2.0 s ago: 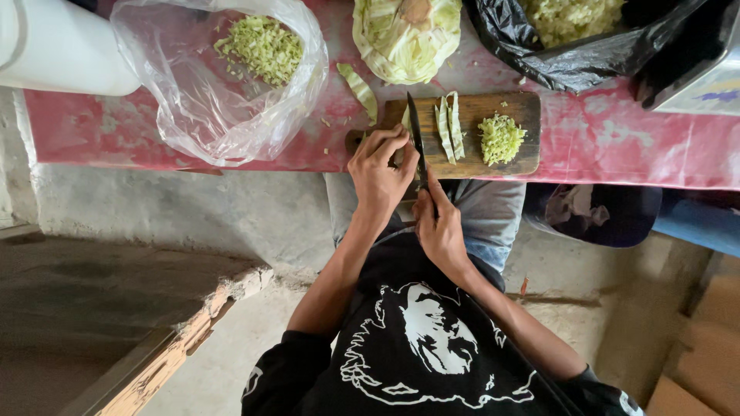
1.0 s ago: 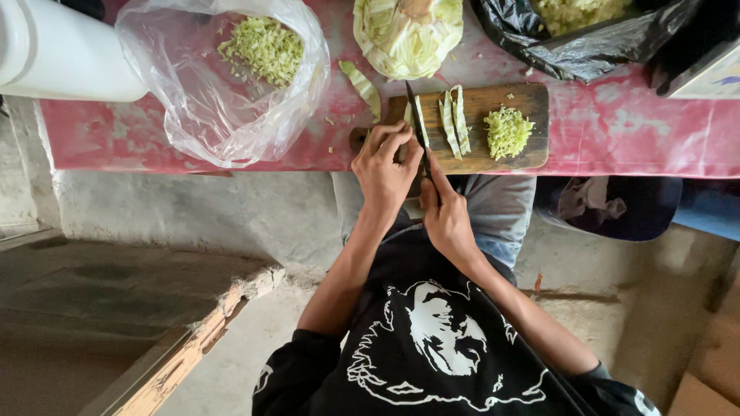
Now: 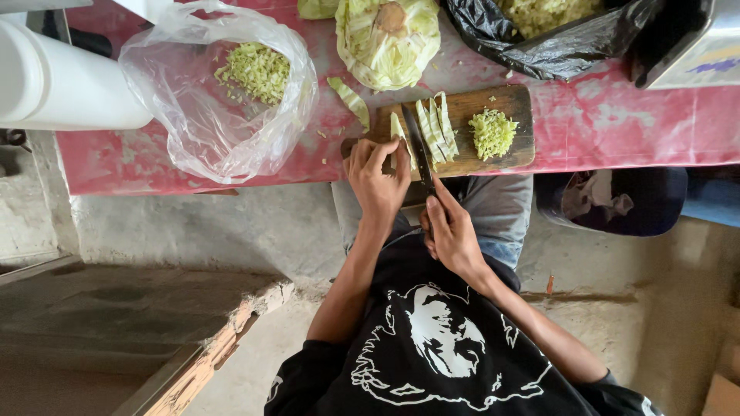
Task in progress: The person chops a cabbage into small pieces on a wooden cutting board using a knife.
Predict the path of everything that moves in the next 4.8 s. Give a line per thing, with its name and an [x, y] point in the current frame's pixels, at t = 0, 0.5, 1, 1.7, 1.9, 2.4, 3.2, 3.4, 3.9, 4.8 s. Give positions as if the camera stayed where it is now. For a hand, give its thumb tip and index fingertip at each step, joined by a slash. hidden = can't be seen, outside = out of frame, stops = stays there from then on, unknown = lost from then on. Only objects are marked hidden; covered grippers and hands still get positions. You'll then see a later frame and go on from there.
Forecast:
left hand: [403, 144]/[399, 142] [406, 148]/[403, 140] [405, 156]/[404, 145] [401, 153]/[401, 146] [401, 152]/[401, 146] [405, 155]/[399, 148] [398, 152]/[389, 139] [400, 151]/[391, 144] [401, 156]/[394, 159] [403, 154]/[394, 158]
right hand: [429, 202]/[430, 172] [427, 201]/[426, 170] [429, 202]/[427, 173] [429, 205]/[426, 177] [428, 201]/[428, 173] [421, 195]/[423, 162] [426, 198]/[429, 167] [429, 199]/[432, 168] [423, 204]/[426, 170] [415, 198]/[422, 168]

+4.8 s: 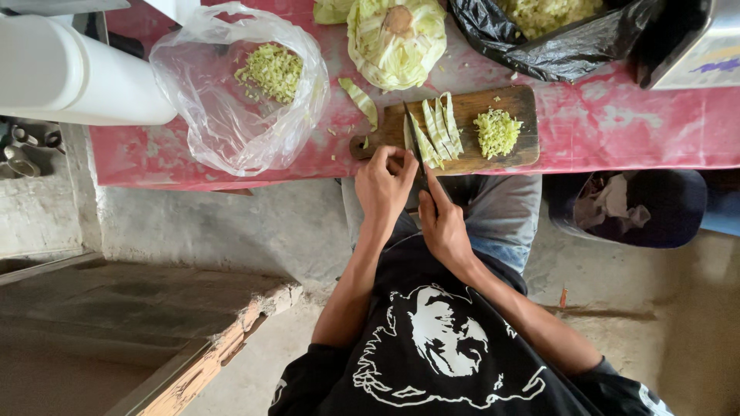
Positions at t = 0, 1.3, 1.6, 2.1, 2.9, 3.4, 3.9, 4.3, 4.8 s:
black kitchen knife: [420, 162] [423, 162] [428, 166] [428, 170] [426, 170] [434, 184] [431, 172] [474, 165] [460, 177]
cabbage leaf piece: [408, 135] [407, 134] [411, 133] [409, 129] [408, 130] [407, 128] [398, 139] [385, 129] [385, 129]
left hand: [411, 152]/[402, 156] [406, 146]/[397, 149] [411, 141]/[404, 143] [414, 142]/[406, 145] [411, 141]/[406, 144] [408, 140]/[404, 142] [394, 138]/[387, 146] [443, 159]/[424, 143] [439, 157]/[422, 130]
right hand: [422, 194]/[430, 165] [430, 192]/[432, 180] [434, 197]/[437, 188] [434, 202]/[435, 196] [428, 196]/[436, 203] [440, 219]/[450, 220] [441, 201]/[432, 213] [479, 197]/[468, 207] [468, 207]/[463, 213]

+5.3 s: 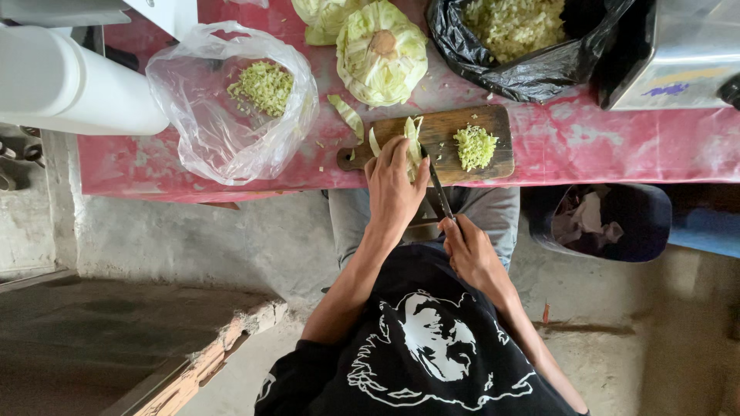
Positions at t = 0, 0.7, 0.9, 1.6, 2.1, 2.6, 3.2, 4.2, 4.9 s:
black kitchen knife: [441, 194] [452, 192] [461, 189] [462, 178] stops
bunch of cabbage strips: [413, 143] [426, 139] [427, 140] [423, 142] [427, 138] stops
left hand: [425, 161]/[407, 138] [417, 158]/[424, 126] [416, 158]/[425, 125] [428, 160]/[414, 137] [421, 147]/[425, 134] [431, 155]/[426, 133] [429, 150]/[424, 132] [416, 148]/[414, 149] [423, 151]/[430, 138]
right hand: [448, 221]/[442, 232] [460, 219]/[452, 232] [469, 218]/[458, 230] [466, 205]/[456, 215] [467, 204]/[456, 216] [468, 206]/[458, 219] [468, 204]/[460, 218] [468, 205]/[460, 216] [468, 211]/[471, 186]

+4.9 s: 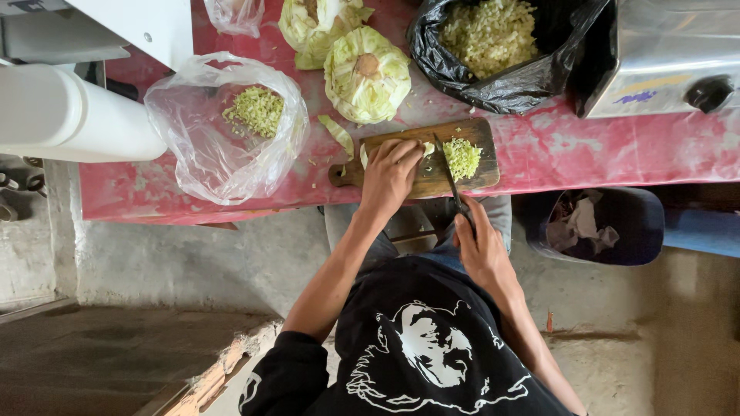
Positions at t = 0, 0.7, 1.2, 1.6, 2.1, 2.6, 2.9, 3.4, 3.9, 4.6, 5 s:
black kitchen knife: [452, 185] [449, 186] [445, 187] [443, 188] [443, 179] [437, 178] [440, 176] [437, 180] [441, 176] [436, 171] [442, 175]
bunch of cabbage strips: [423, 150] [424, 156] [423, 156] [424, 157] [425, 159] [425, 160] [425, 161] [424, 162] [424, 162] [414, 163] [418, 161]
left hand: [414, 162]/[421, 149] [418, 167]/[424, 154] [419, 167]/[422, 159] [420, 168]/[423, 161] [420, 174]/[424, 162] stops
right hand: [460, 217]/[462, 194] [458, 220]/[458, 191] [454, 222]/[454, 193] [451, 225]/[453, 194] [451, 213]/[453, 185] [444, 210]/[446, 182] [447, 208]/[449, 180] [444, 211]/[446, 184] [448, 209]/[450, 181] [440, 202]/[444, 171] [448, 208]/[451, 177]

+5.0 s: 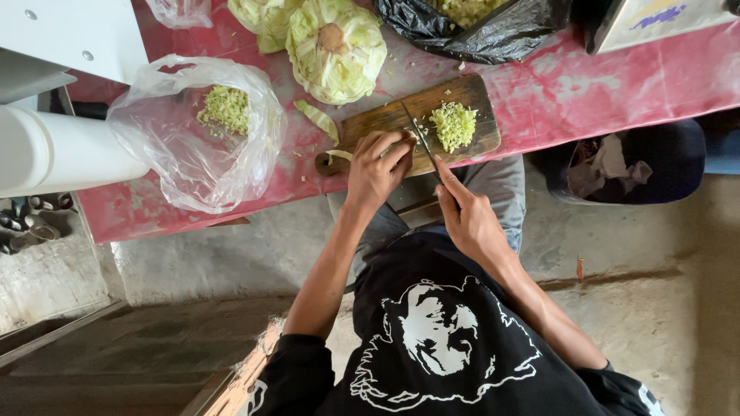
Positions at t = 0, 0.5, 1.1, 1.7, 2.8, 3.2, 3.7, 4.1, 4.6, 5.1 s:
bunch of cabbage strips: [406, 139] [392, 148] [405, 140] hidden [410, 137] [409, 139] [408, 140] [407, 140] [406, 140] hidden
right hand: [440, 190]/[440, 155] [434, 192]/[433, 157] [439, 189]/[438, 153] [428, 182]/[427, 147] [444, 181]/[444, 146] [436, 193]/[436, 158] [435, 185]/[437, 152] [426, 186]/[426, 151] [430, 187]/[430, 154] [425, 184]/[425, 149]

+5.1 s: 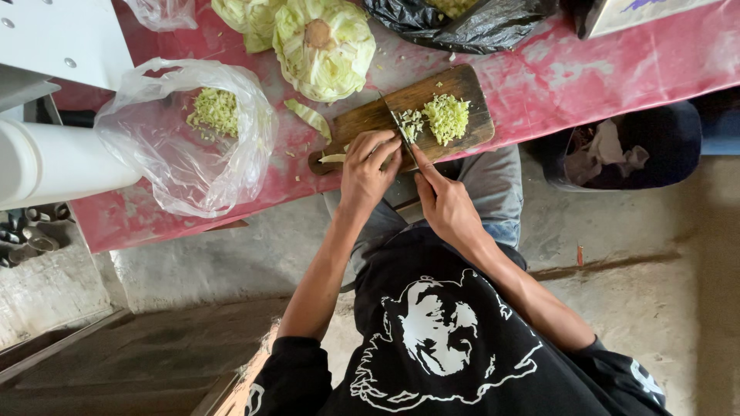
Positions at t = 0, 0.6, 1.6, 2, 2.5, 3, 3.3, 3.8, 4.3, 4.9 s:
bunch of cabbage strips: hidden hidden hidden hidden [355, 146] [353, 145] [352, 144] [396, 135] stops

